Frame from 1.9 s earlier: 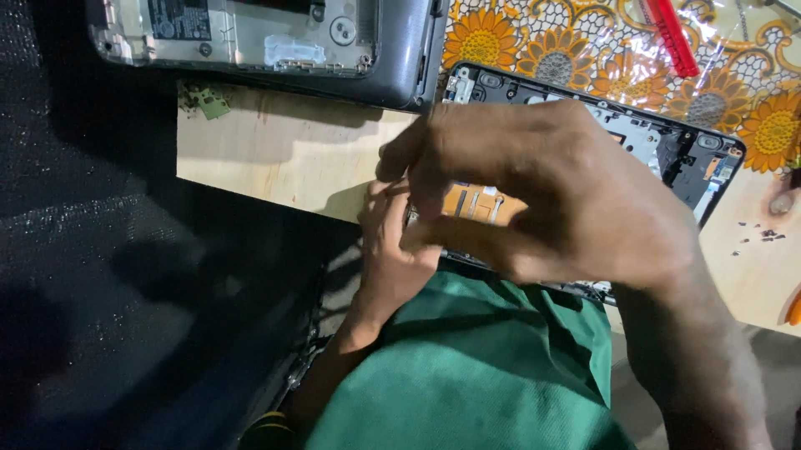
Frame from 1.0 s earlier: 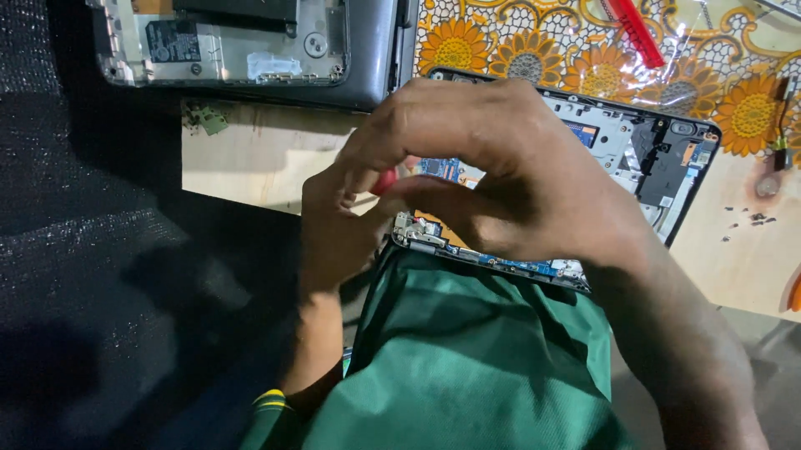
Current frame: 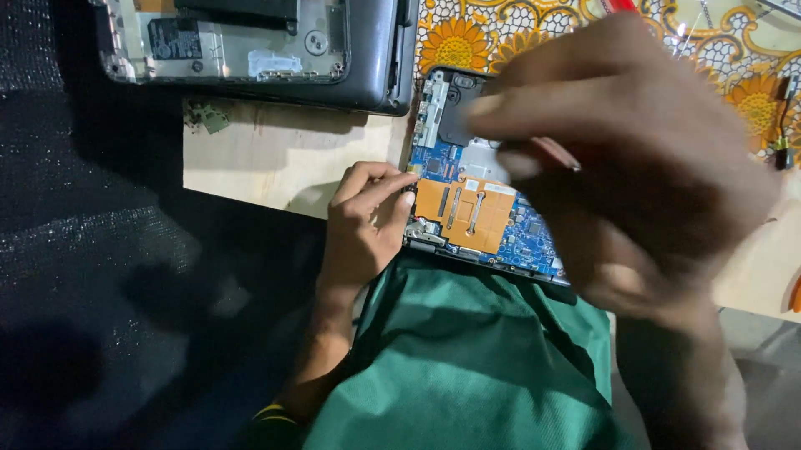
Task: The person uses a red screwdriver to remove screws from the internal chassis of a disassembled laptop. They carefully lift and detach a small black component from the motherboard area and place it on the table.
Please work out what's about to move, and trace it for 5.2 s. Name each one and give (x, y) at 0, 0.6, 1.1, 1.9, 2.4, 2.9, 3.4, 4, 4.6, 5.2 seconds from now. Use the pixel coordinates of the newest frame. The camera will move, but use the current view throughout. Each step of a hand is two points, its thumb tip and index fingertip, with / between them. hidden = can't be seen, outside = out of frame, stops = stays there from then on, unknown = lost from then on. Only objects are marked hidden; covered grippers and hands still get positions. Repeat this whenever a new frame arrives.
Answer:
red screwdriver: (551, 153) (632, 262) (664, 305) (671, 282) (616, 285) (551, 289) (623, 267) (636, 276) (647, 268) (730, 330)
left hand: (405, 193)/(413, 171) (410, 182)/(415, 174) (407, 183)/(415, 173) (409, 181)/(416, 178) (413, 182)/(399, 180) (413, 182)/(402, 175) (412, 177)/(406, 172) stops
right hand: (451, 162)/(435, 138) (505, 246)/(526, 191) (512, 221)/(520, 189) (526, 207)/(535, 196) (563, 186)/(546, 176) (518, 294)/(509, 288) (582, 266)/(596, 263) (605, 269)/(601, 247) (618, 261)/(608, 252) (719, 355)/(755, 297)

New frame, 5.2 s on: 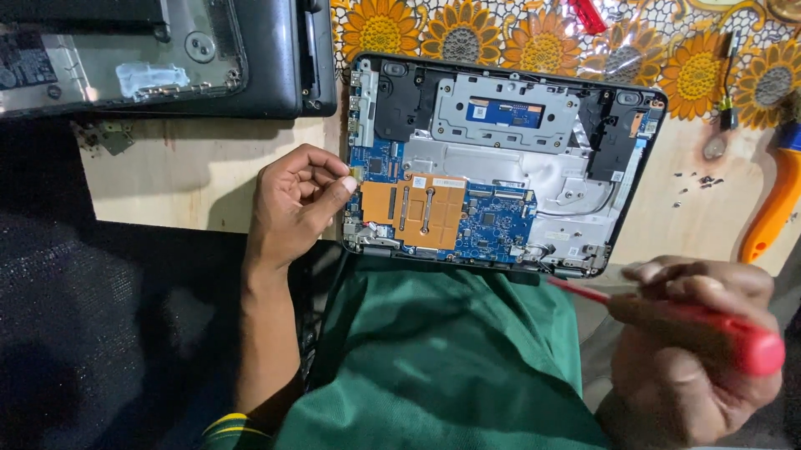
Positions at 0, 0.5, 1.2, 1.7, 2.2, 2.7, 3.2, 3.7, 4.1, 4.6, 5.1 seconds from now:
red screwdriver: (682, 325) (596, 263) (548, 258) (527, 279) (515, 281) (506, 263) (489, 319) (513, 289) (513, 280) (512, 269) (511, 258)
left hand: (351, 183)/(348, 174) (424, 222)/(446, 197) (469, 232)/(495, 217) (479, 238)/(498, 223) (475, 244)/(488, 232) (476, 230)/(481, 231) (475, 273)/(489, 257) (483, 265)/(493, 227) (493, 279)/(492, 240) (488, 269)/(507, 240) (511, 263)/(483, 220)
right hand: (673, 353)/(704, 288) (611, 297)/(692, 276) (549, 286)/(596, 248) (528, 300)/(541, 268) (541, 319)/(488, 297) (496, 329)/(491, 282) (564, 339)/(481, 365) (549, 344)/(507, 335) (489, 344)/(510, 301) (513, 334)/(503, 316) (507, 332)/(500, 295)

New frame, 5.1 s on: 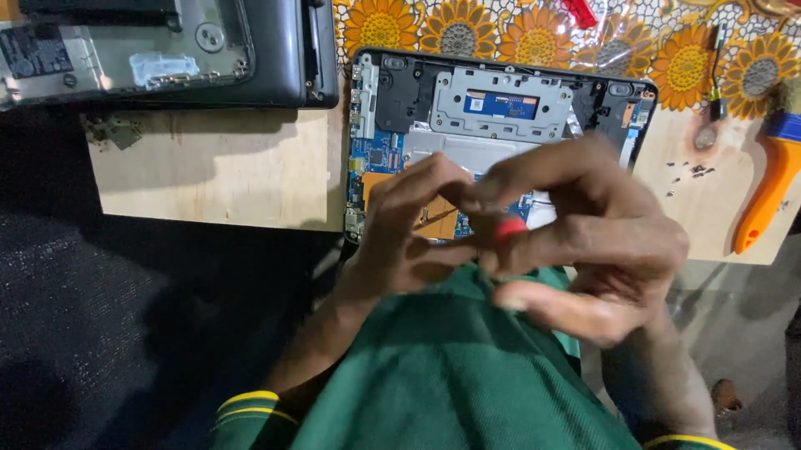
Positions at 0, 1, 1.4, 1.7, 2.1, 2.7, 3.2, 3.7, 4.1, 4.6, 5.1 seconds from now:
red screwdriver: (503, 229) (524, 246) (533, 253) (504, 283) (515, 271) (525, 233) (487, 228) (514, 232) (659, 207) (534, 202) (530, 169)
left hand: (505, 242)/(478, 201) (482, 247)/(494, 223) (480, 210)/(469, 214) (462, 233)/(432, 246) (479, 220)/(454, 225) (478, 214)/(472, 203) (476, 220)/(463, 191) (489, 223)/(485, 195) (465, 231)/(460, 177) (436, 260)/(458, 163) (429, 263)/(462, 161)
right hand: (500, 298)/(493, 264) (563, 302)/(481, 310) (532, 309)/(473, 285) (497, 308)/(457, 302) (482, 294)/(469, 259) (467, 272)/(461, 196) (469, 271)/(460, 191) (480, 262)/(482, 183) (591, 230)/(648, 144) (521, 213)/(524, 177) (529, 200)/(534, 177)

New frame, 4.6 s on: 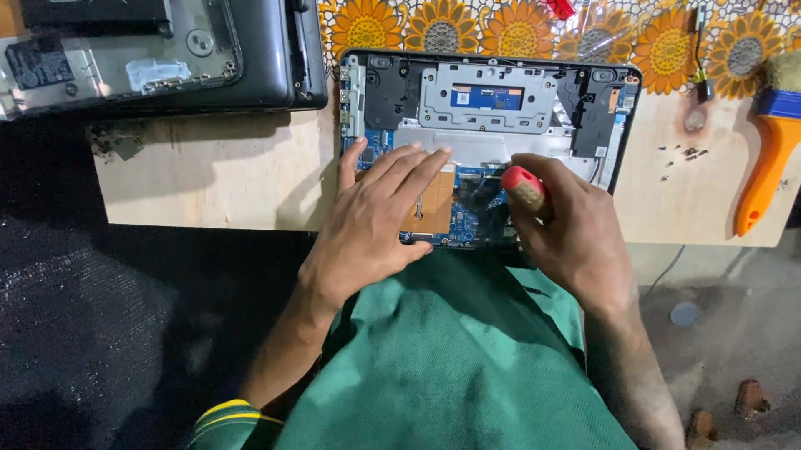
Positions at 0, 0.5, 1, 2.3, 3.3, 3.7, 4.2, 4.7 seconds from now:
red screwdriver: (524, 189) (518, 157) (617, 192) (650, 200) (634, 188) (626, 188) (573, 210) (583, 210)
left hand: (433, 254)/(446, 153) (426, 257)/(451, 152) (427, 257)/(449, 153) (507, 231)/(510, 161) (493, 216)/(531, 173) (492, 219)/(530, 172) (538, 223)/(578, 167) (556, 202)/(562, 163)
right hand: (513, 200)/(514, 165) (519, 187)/(523, 165) (574, 192)/(581, 176) (617, 215)/(758, 189) (598, 203)/(711, 173) (599, 205)/(699, 172) (573, 237)/(577, 187) (578, 254)/(560, 185)

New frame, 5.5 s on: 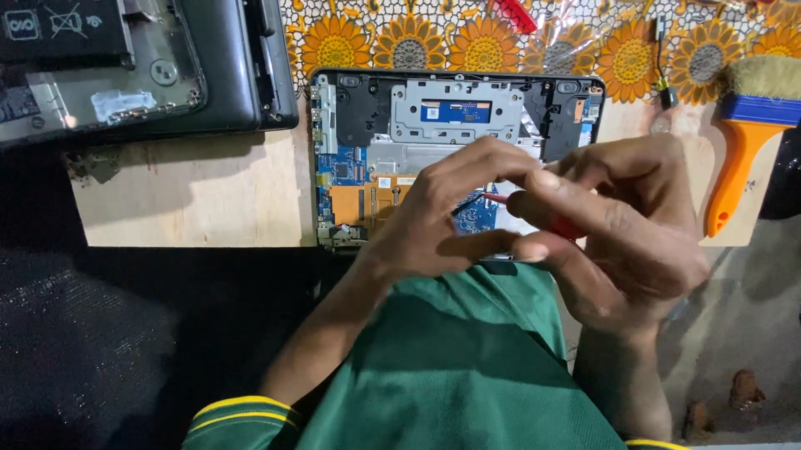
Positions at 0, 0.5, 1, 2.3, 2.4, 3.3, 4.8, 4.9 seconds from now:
red screwdriver: (548, 216) (545, 219) (536, 211) (541, 199) (544, 195) (549, 204) (536, 208) (535, 208)
left hand: (534, 249)/(545, 179) (538, 241)/(534, 190) (512, 212)/(526, 180) (441, 256)/(482, 172) (442, 253)/(481, 172) (443, 257)/(477, 182) (451, 219)/(447, 172) (385, 174)/(383, 151)
right hand: (519, 239)/(549, 169) (518, 251)/(539, 182) (533, 234)/(548, 193) (519, 214)/(524, 182) (519, 214)/(525, 179) (511, 212)/(521, 180) (505, 217)/(514, 187) (504, 216)/(511, 189)

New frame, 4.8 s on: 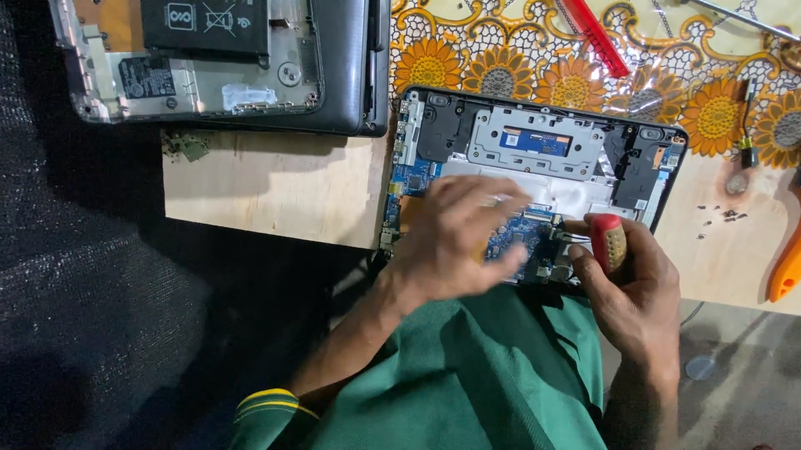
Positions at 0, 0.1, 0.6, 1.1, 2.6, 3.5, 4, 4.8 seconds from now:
red screwdriver: (608, 246) (608, 246) (583, 212) (443, 113) (452, 125) (463, 113) (530, 87) outside
small black component: (442, 127) (442, 127) (442, 127) (442, 127) (435, 130) (434, 124) (465, 85) (478, 23)
left hand: (525, 244)/(530, 200) (468, 192)/(472, 171) (409, 165)/(392, 145) (408, 162)/(393, 151) stops
right hand: (575, 250)/(586, 222) (574, 249)/(583, 223) (541, 229)/(560, 198) (435, 170)/(437, 92) (440, 161)/(445, 102) (441, 154)/(440, 119) (476, 103)/(476, 98) (488, 22)/outside

